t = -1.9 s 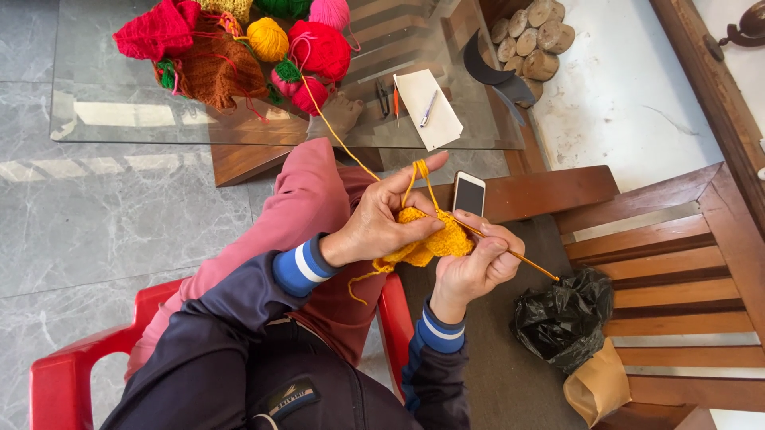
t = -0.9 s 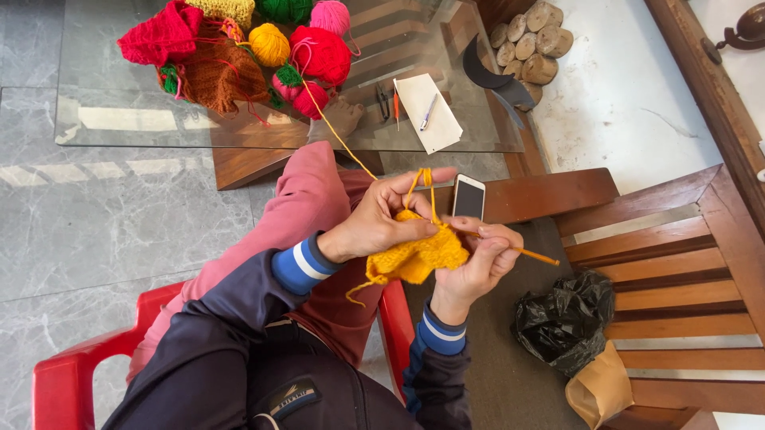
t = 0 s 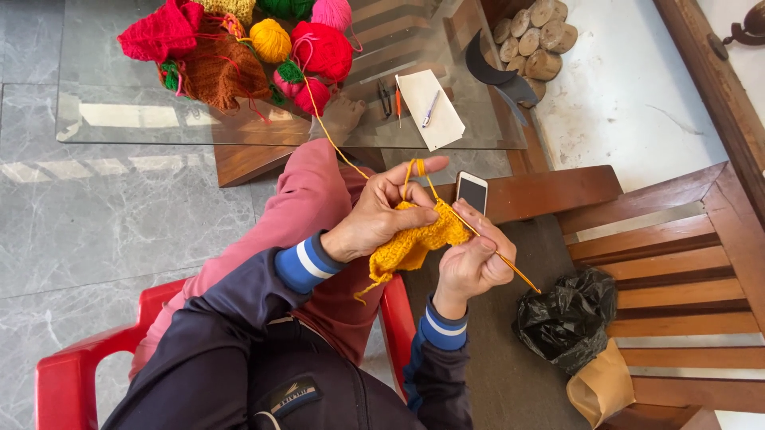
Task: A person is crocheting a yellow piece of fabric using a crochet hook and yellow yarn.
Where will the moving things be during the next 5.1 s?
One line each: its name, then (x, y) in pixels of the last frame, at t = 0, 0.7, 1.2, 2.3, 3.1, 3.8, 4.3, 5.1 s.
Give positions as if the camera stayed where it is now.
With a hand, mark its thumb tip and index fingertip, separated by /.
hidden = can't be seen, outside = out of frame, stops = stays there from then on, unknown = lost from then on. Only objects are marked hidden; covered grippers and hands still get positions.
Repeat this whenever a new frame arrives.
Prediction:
yellow crocheted fabric: (418, 240) (394, 263) (397, 261) (417, 245) (439, 248) (433, 232) (422, 231) (428, 242)
golden crochet hook: (490, 246) (504, 262) (507, 248) (489, 228) (509, 235) (506, 241) (465, 239) (508, 235)
left hand: (437, 218)/(441, 159) (425, 243)/(452, 203) (424, 240)/(445, 212) (438, 231)/(448, 187) (439, 208)/(438, 186) (447, 238)/(443, 161) (441, 219)/(409, 132) (435, 231)/(441, 152)
right hand: (491, 246)/(475, 228) (513, 267)/(488, 251) (522, 251)/(496, 242) (495, 224)/(476, 220) (524, 232)/(505, 234) (518, 243)/(502, 230) (444, 215)/(448, 205) (520, 236)/(497, 231)

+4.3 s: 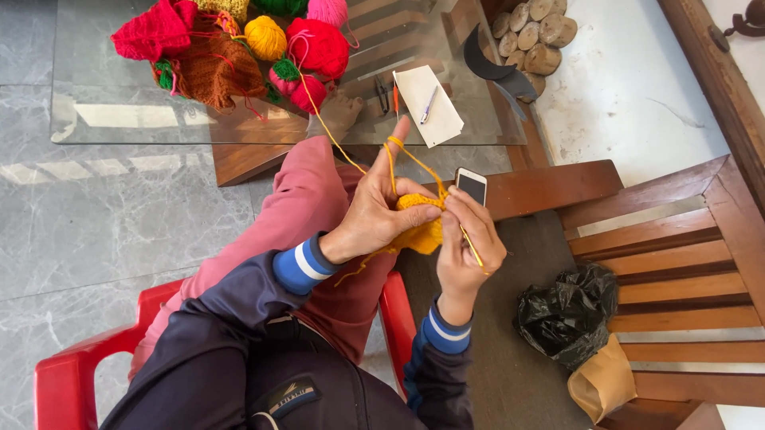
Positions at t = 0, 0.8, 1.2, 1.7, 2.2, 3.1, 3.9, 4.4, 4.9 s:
yellow crocheted fabric: (420, 227) (426, 238) (424, 237) (432, 218) (416, 236) (421, 235) (429, 229) (429, 230) (436, 225)
golden crochet hook: (464, 234) (506, 230) (505, 236) (474, 246) (483, 250) (481, 234) (495, 231) (503, 236) (491, 242)
left hand: (439, 215)/(405, 127) (433, 227)/(438, 147) (431, 223)/(441, 152) (430, 205)/(437, 190) (433, 218)/(431, 150) (443, 225)/(443, 157) (442, 218)/(434, 146) (439, 216)/(435, 153) (439, 227)/(414, 132)
right hand: (442, 211)/(446, 201) (519, 230)/(496, 226) (505, 232)/(489, 226) (463, 225)/(457, 218) (478, 249)/(466, 232) (485, 233)/(472, 221) (504, 233)/(484, 220) (514, 240)/(497, 230) (490, 236)/(477, 218)

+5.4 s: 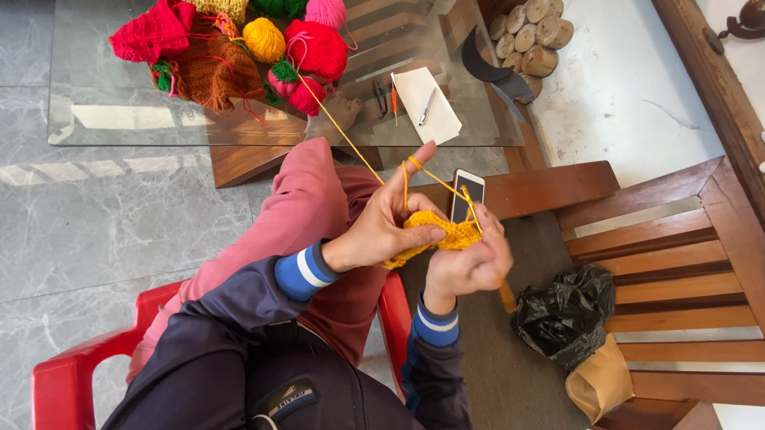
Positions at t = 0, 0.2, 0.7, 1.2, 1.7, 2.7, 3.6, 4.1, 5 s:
yellow crocheted fabric: (438, 234) (432, 238) (424, 242) (421, 241) (432, 220) (418, 226) (413, 230) (420, 235) (413, 235)
golden crochet hook: (488, 248) (496, 232) (509, 238) (507, 239) (469, 258) (503, 239) (455, 243) (490, 245) (472, 263)
left hand: (444, 238)/(430, 147) (438, 233)/(430, 150) (437, 222)/(432, 148) (434, 222)/(437, 164) (432, 213)/(437, 184) (433, 210)/(428, 155) (434, 216)/(427, 152) (438, 222)/(426, 142) (427, 216)/(430, 153)
right hand: (495, 254)/(484, 225) (510, 240)/(492, 224) (521, 243)/(499, 234) (503, 233)/(487, 227) (461, 242)/(455, 228) (509, 240)/(490, 232) (434, 215)/(439, 208) (488, 243)/(472, 224) (462, 247)/(458, 241)

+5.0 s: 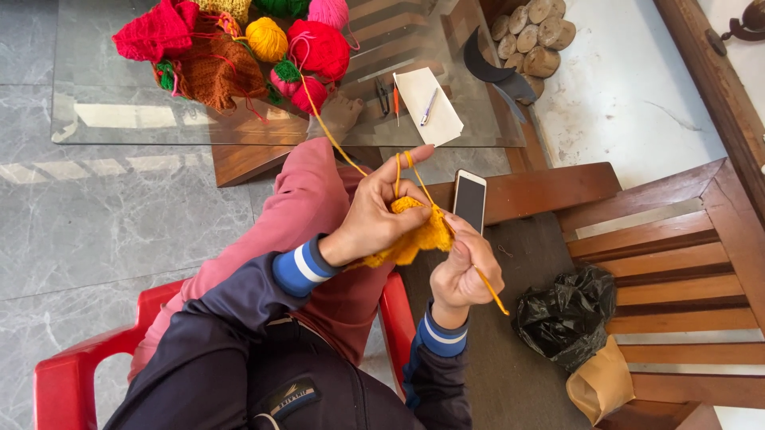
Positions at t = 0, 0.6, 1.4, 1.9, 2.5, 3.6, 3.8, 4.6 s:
yellow crocheted fabric: (415, 234) (430, 241) (426, 230) (421, 229) (427, 239) (407, 258) (416, 254) (427, 233)
golden crochet hook: (473, 263) (488, 269) (465, 244) (460, 244) (498, 246) (510, 269) (510, 259) (484, 237)
left hand: (429, 215)/(432, 153) (442, 225)/(441, 158) (450, 233)/(421, 144) (447, 230)/(425, 147) (444, 231)/(426, 144) (430, 234)/(446, 173) (438, 234)/(448, 174) (449, 233)/(449, 168)
right hand: (464, 247)/(459, 241) (482, 269)/(476, 249) (459, 237)/(462, 225) (452, 230)/(458, 220) (502, 249)/(483, 233) (517, 273)/(496, 258) (520, 262)/(498, 251) (489, 238)/(470, 227)

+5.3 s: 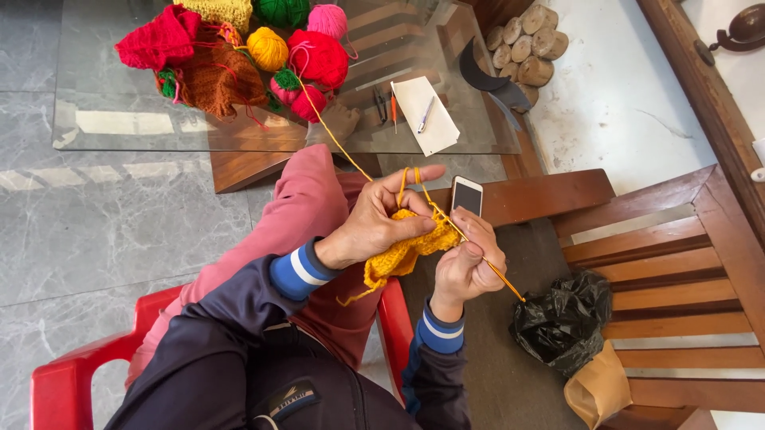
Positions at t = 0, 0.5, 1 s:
yellow crocheted fabric: (412, 245) (401, 257) (400, 265)
golden crochet hook: (479, 254) (491, 261) (504, 254)
left hand: (435, 226)/(438, 165) (428, 230)/(445, 186) (423, 242)/(442, 209)
right hand: (475, 252)/(465, 233) (492, 261)/(478, 245) (514, 256)/(491, 249)

